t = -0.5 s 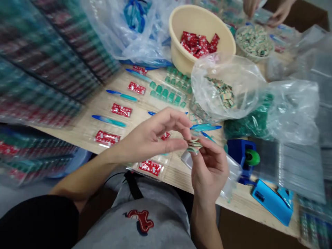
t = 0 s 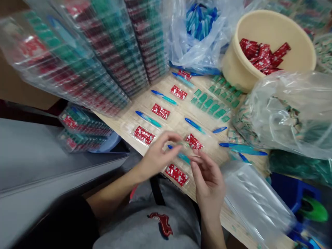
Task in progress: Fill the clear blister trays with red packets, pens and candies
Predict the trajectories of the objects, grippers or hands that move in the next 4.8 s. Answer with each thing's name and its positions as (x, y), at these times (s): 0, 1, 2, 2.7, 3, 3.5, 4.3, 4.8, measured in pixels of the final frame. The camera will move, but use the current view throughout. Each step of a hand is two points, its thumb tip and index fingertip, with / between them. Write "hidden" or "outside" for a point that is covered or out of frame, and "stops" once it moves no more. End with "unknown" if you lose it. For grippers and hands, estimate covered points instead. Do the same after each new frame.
stack of small green-and-beige pieces: (186, 147) (178, 134) hidden hidden hidden hidden (177, 133) (177, 133)
stack of small green-and-beige pieces: hidden hidden hidden hidden (323, 124) (251, 174) (241, 175) (238, 175)
left hand: (179, 143)/(178, 138) (175, 131)/(181, 129) (292, 124)/(293, 126) (284, 125)/(296, 129) (305, 128)/(307, 136) (255, 177)/(254, 172) (236, 172)/(246, 174) (235, 179)/(240, 174)
right hand: (195, 163)/(199, 153) (194, 157)/(195, 148) (202, 186)/(197, 175) (208, 190)/(202, 181) (241, 199)/(242, 187) (247, 178)/(255, 172) (238, 178)/(248, 180) (236, 178)/(246, 184)

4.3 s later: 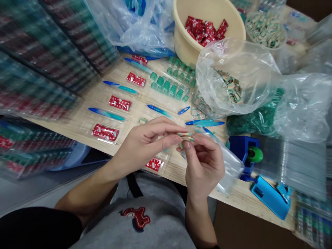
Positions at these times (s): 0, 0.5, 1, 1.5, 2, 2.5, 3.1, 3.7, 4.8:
stack of small green-and-beige pieces: (185, 138) (184, 138) (178, 140) (173, 139) (94, 89) (80, 102) (98, 109) (136, 132) (126, 137)
left hand: (180, 136)/(187, 135) (182, 142)/(185, 137) (175, 141)/(181, 137) (173, 142)/(172, 135) (96, 86)/(92, 87) (88, 98)/(95, 94) (98, 108)/(98, 105) (138, 132)/(143, 127) (128, 136)/(133, 132)
right hand: (185, 141)/(191, 139) (185, 142)/(191, 144) (192, 142)/(201, 133) (181, 144)/(193, 126) (177, 143)/(183, 127) (188, 134)/(193, 121) (180, 131)/(173, 134) (148, 132)/(147, 132) (142, 142)/(136, 135)

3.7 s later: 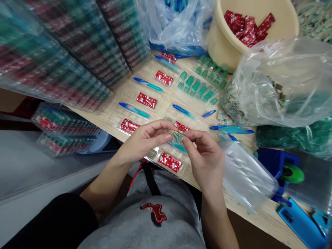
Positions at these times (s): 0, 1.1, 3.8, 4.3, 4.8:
stack of small green-and-beige pieces: (176, 137) (171, 141) (116, 121) (120, 120) (117, 123)
left hand: (175, 136)/(176, 131) (168, 140)/(169, 135) (107, 122)/(106, 121) (108, 123)/(114, 121) (132, 122)/(137, 121)
right hand: (182, 137)/(181, 137) (178, 148)/(175, 140) unknown

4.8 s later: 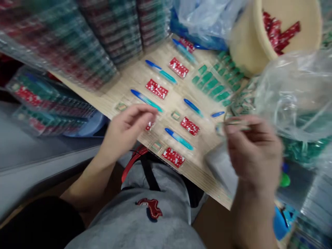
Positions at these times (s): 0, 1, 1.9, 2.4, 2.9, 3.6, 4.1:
stack of small green-and-beige pieces: (231, 127) (200, 139) (216, 144) (230, 143) (268, 139) (250, 143) (237, 144)
left hand: (151, 114)/(154, 112) (201, 144)/(198, 142) (232, 156)/(215, 144) (267, 158)/(247, 147) (323, 159)/(299, 148) (297, 166)/(277, 158) (265, 159)/(268, 150)
right hand: (219, 126)/(228, 123) (207, 144)/(216, 135) (241, 156)/(248, 157) (257, 160)/(264, 159) (309, 159)/(307, 157) (275, 164)/(288, 166) (289, 168)/(286, 159)

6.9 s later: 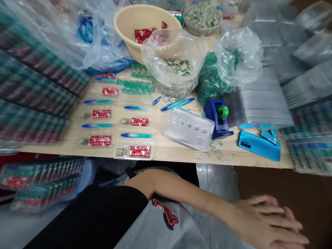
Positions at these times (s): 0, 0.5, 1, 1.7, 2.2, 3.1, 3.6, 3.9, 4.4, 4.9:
clear blister tray with green pieces: (136, 89) (136, 89) (135, 91) (129, 127) (100, 132) (131, 144) stops
clear blister tray with green pieces: hidden hidden (127, 89) (127, 89) (127, 89) (127, 89) (121, 92) (104, 99) (130, 114) (131, 113)
left hand: outside (136, 98)/(141, 95) (137, 103)/(141, 102) (117, 157)/(123, 154) (85, 155)/(70, 152) (135, 109)/(137, 110) (114, 99)/(118, 101) (105, 117)/(97, 105) (113, 121)/(115, 116) (117, 101)/(121, 99)

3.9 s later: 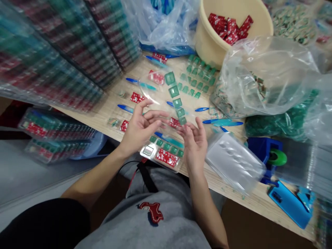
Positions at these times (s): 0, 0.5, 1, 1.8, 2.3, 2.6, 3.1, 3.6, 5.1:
clear blister tray with green pieces: (169, 100) (175, 118) (176, 117) (178, 121) stops
clear blister tray with green pieces: (190, 91) (190, 91) (190, 91) (190, 91) (188, 95) (183, 115) (148, 105) (139, 91) hidden
clear blister tray with green pieces: (195, 83) (195, 83) (195, 83) (195, 83) (195, 83) (195, 83) (195, 83) (195, 83) (195, 67)
left hand: (163, 122)/(158, 105) (155, 118)/(156, 111) (166, 97)/(169, 95) (183, 105)/(188, 93) (188, 100)/(186, 106) (167, 129)/(170, 133) (128, 118)/(113, 98) (122, 87)/(123, 82) (186, 75)/(184, 79)
right hand: (187, 126)/(194, 115) (193, 124)/(197, 114) (192, 119)/(192, 111) (187, 130)/(186, 123) (190, 128)/(188, 119) (183, 119)/(183, 108) (164, 104)/(165, 99) (152, 98)/(154, 91) (199, 134)/(198, 119)

